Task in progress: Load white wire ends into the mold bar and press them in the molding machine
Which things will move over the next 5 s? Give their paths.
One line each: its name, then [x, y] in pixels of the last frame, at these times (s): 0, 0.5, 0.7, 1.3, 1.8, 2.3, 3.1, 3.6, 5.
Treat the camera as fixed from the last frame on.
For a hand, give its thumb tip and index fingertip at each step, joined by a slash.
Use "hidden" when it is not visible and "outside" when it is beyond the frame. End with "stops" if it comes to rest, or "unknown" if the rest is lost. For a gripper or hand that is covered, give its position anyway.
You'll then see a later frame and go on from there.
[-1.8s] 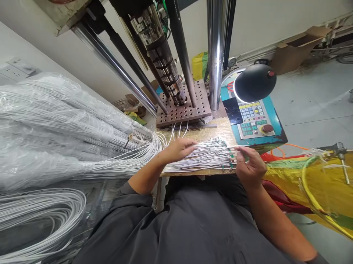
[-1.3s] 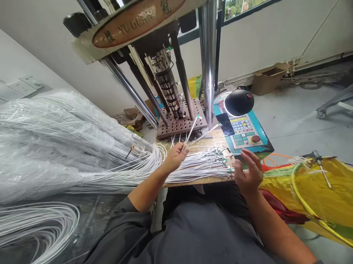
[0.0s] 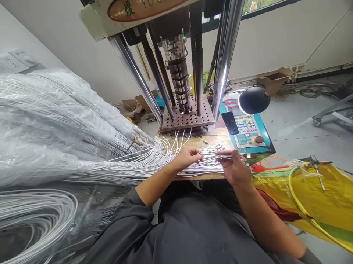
bunch of white wires with green tips: [210, 155] [221, 160] [228, 157] [230, 158] [246, 162] [251, 166] [202, 166] [198, 168] [198, 170]
long metal mold bar: [207, 135] [207, 135] [207, 135] [207, 135] [207, 135] [207, 135] [207, 132] [215, 148] [202, 158]
left hand: [206, 157]/[203, 158] [215, 154]/[217, 152] [225, 160]/[229, 162] [233, 162]/[230, 167] [253, 165]/[245, 171] [259, 169]/[251, 173] [207, 164]/[209, 173] [204, 169]/[203, 174] [199, 170]/[203, 172]
right hand: [235, 148]/[222, 153] [231, 158]/[222, 161] [229, 159]/[222, 163] [236, 163]/[231, 161] [264, 157]/[249, 150] [258, 169]/[254, 163] [212, 135]/[211, 133] [226, 157]/[225, 159] [208, 170]/[208, 161]

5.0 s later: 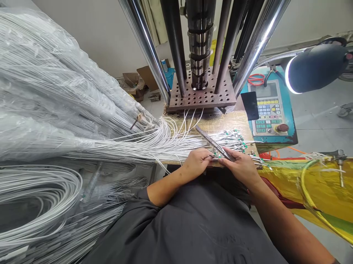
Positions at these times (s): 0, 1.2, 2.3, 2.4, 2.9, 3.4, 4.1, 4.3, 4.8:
bunch of white wires with green tips: [210, 157] [208, 152] [203, 151] [204, 151] [204, 152] [204, 151] [203, 152] [201, 152] [196, 155]
left hand: [211, 157]/[215, 159] [207, 156]/[210, 156] [204, 148]/[205, 153] [204, 149]/[205, 154] [205, 149]/[204, 154] [205, 150]/[204, 154] [204, 149]/[207, 151] [201, 146]/[200, 147] [191, 145]/[191, 149]

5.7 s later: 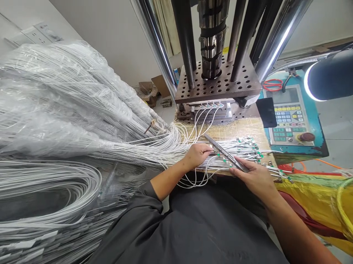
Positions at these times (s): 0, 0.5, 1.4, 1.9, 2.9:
long metal mold bar: [226, 153] [227, 153] [230, 155] [230, 156] [235, 149]
left hand: [212, 152]/[215, 152] [213, 151]/[215, 151] [215, 153]/[217, 151] [216, 154]/[217, 152] [202, 141]/[204, 138]
right hand: [231, 167]/[234, 156] [233, 167]/[235, 156] [236, 170]/[238, 159] [237, 171]/[238, 161] [238, 162]/[243, 153]

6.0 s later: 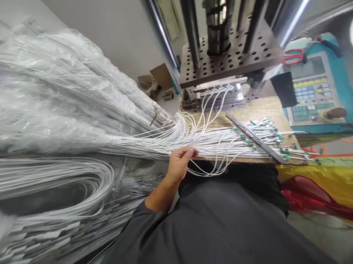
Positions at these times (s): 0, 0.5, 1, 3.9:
bunch of white wires with green tips: [225, 149] [228, 147] [231, 145] [231, 145]
long metal mold bar: [217, 90] [217, 90] [217, 90] [223, 106]

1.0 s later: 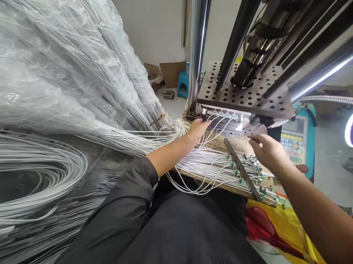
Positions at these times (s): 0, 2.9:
long metal mold bar: [222, 114] [223, 129]

